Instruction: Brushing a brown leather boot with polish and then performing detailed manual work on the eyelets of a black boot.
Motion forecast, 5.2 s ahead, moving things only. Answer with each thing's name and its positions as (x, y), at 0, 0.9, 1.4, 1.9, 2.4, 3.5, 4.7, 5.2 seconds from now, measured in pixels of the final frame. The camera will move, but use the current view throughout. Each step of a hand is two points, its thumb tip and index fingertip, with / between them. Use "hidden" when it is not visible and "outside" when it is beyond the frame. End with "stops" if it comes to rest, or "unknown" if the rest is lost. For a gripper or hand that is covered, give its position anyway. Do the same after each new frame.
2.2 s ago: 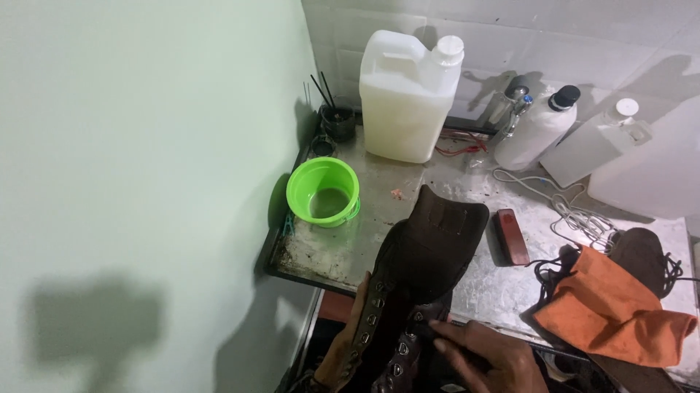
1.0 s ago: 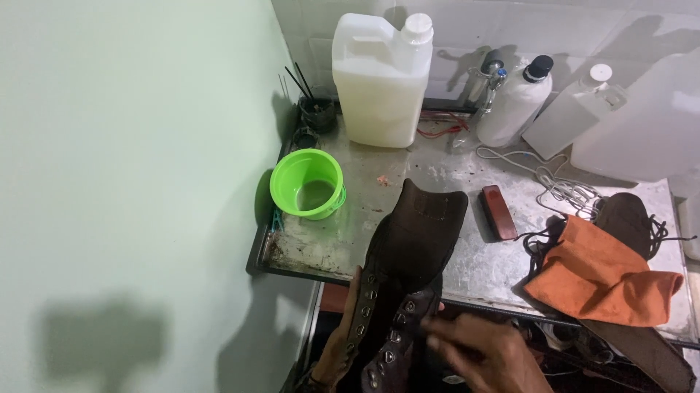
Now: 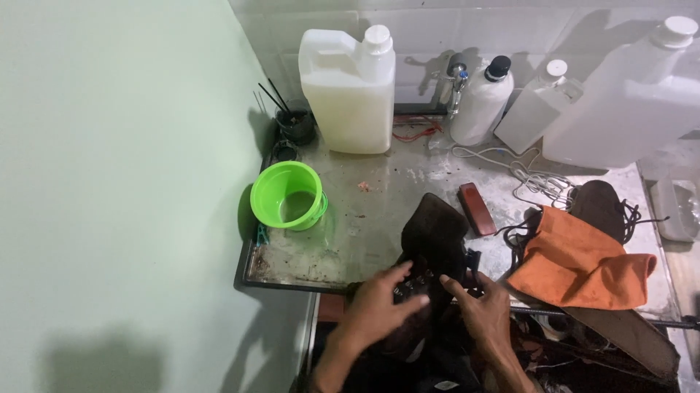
dark brown leather boot with metal eyelets: (416, 293) (426, 277) (426, 281) stops
small black brush: (472, 270) (460, 280) (447, 293) (435, 302) (435, 301) (441, 293) (426, 306) (436, 293)
left hand: (419, 294)/(409, 264) (431, 285)/(410, 283) (419, 277)/(405, 297) (415, 291)/(405, 303) (414, 288)/(404, 304) (407, 288)/(400, 304) stops
right hand: (444, 276)/(456, 284) (467, 297)/(466, 283) (457, 304)/(450, 291) (445, 305)/(433, 299) (443, 307)/(433, 300) (444, 307)/(439, 297) (435, 312)/(432, 302) (441, 307)/(438, 298)

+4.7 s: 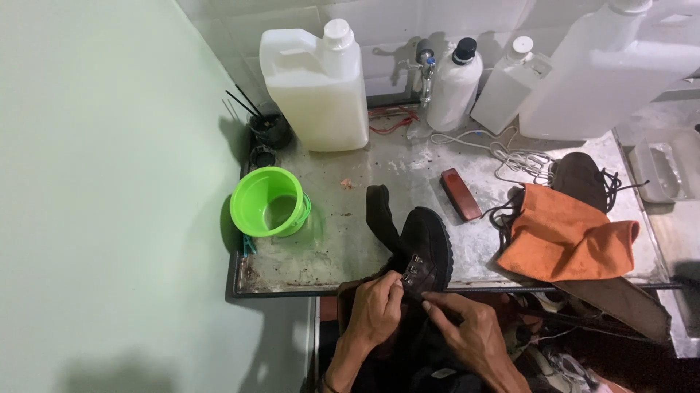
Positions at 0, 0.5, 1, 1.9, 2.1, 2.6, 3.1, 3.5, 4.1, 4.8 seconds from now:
small black brush: (420, 298) (429, 284) (422, 295) (424, 287) (427, 279) (424, 287) (426, 278) (432, 280) (418, 298) (420, 293)
left hand: (398, 282)/(393, 299) (398, 284)/(394, 301) (398, 284)/(394, 301) (396, 284)/(394, 300) (402, 284)/(397, 299) (405, 289)/(409, 290) (404, 288)/(408, 289) (404, 288)/(407, 293) (397, 288)/(404, 297) (391, 280)/(395, 303)

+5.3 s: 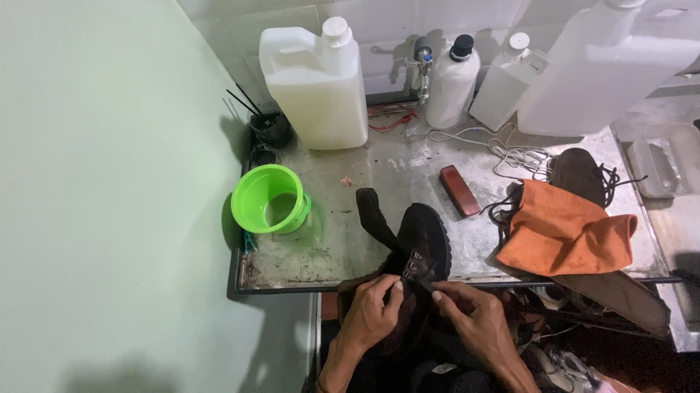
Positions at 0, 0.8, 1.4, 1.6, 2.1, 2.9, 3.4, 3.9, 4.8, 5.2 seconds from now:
small black brush: (427, 287) (416, 290) (412, 301) (423, 291) (417, 292) (415, 289) (409, 297) (414, 290) stops
left hand: (402, 285)/(401, 292) (395, 281)/(390, 300) (393, 282)/(403, 292) (390, 281)/(401, 295) (390, 282)/(400, 293) (389, 281)/(400, 291) (389, 280)/(402, 285) stops
right hand: (437, 294)/(431, 289) (426, 301)/(423, 292) (423, 311)/(421, 298) (431, 302)/(427, 292) (427, 302)/(422, 293) (423, 302)/(419, 295) (417, 305)/(415, 293) (420, 304)/(418, 294) stops

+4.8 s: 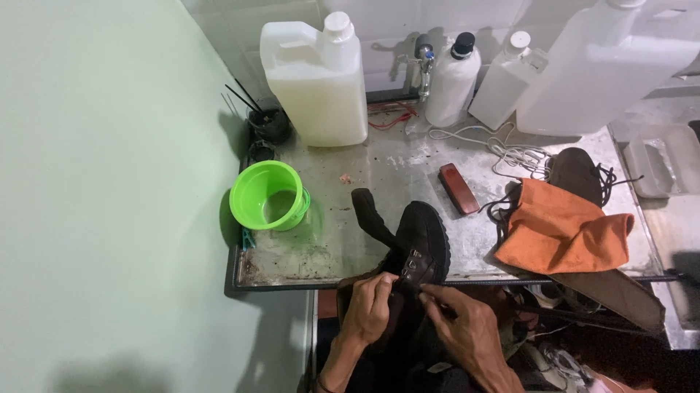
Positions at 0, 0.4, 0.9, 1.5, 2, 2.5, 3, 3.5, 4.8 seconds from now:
small black brush: (416, 289) (419, 285) (437, 275) (434, 274) (433, 274) (413, 288) (414, 282) (416, 281) (407, 297)
left hand: (387, 276)/(402, 279) (388, 277)/(403, 280) (395, 272)/(389, 299) (389, 273)/(392, 286) (390, 275)/(401, 285) (405, 291)/(406, 268) (405, 294)/(398, 252) (405, 293)/(398, 249) (400, 310)/(405, 256)
right hand: (423, 304)/(421, 292) (425, 299)/(421, 289) (444, 284)/(440, 280) (442, 284)/(438, 278) (442, 285)/(437, 279) (424, 296)/(419, 285) (421, 293)/(417, 285) (426, 291)/(422, 282) (416, 306)/(412, 298)

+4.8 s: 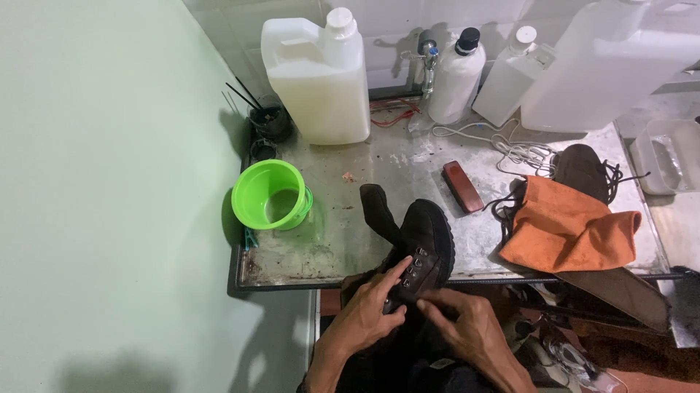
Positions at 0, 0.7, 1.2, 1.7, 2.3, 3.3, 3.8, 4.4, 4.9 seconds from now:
small black brush: (412, 298) (420, 293) (412, 306) (411, 311) (421, 288) (414, 305) (437, 270) (427, 267) (427, 289)
left hand: (406, 311)/(410, 256) (396, 298)/(412, 260) (390, 296)/(411, 260) (389, 296)/(409, 261) (390, 295)/(408, 258) (389, 292)/(404, 256) (412, 284)/(405, 259) (406, 287)/(408, 258) (405, 281)/(409, 267)
right hand: (422, 307)/(417, 299) (430, 301)/(426, 296) (421, 312)/(419, 305) (420, 315)/(417, 308) (428, 301)/(424, 288) (425, 307)/(422, 300) (446, 279)/(441, 274) (436, 276)/(434, 265) (437, 291)/(432, 295)

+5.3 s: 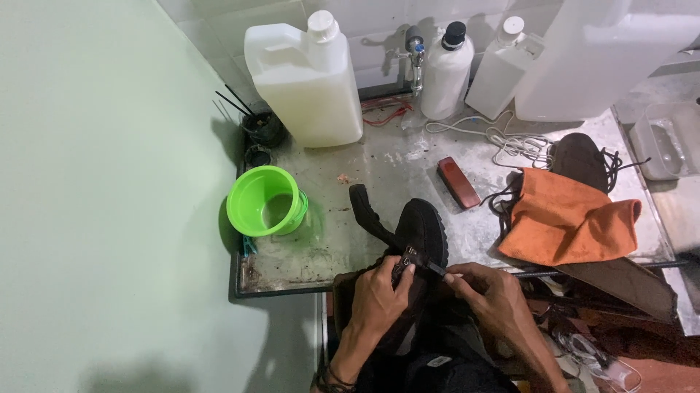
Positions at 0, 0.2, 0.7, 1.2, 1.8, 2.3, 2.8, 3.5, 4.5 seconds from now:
small black brush: (439, 270) (429, 272) (417, 279) (422, 268) (428, 264) (423, 263) (422, 274) (418, 285) (425, 277)
left hand: (413, 269)/(404, 265) (407, 266)/(402, 272) (397, 271)/(404, 273) (399, 276)/(407, 273) stops
right hand: (447, 279)/(445, 276) (441, 279)/(439, 276) (427, 286)/(423, 276) (434, 282)/(431, 271) (437, 275)/(436, 267) (432, 272)/(430, 264) (434, 276)/(432, 272) (429, 286)/(426, 284) (438, 286)/(432, 268)

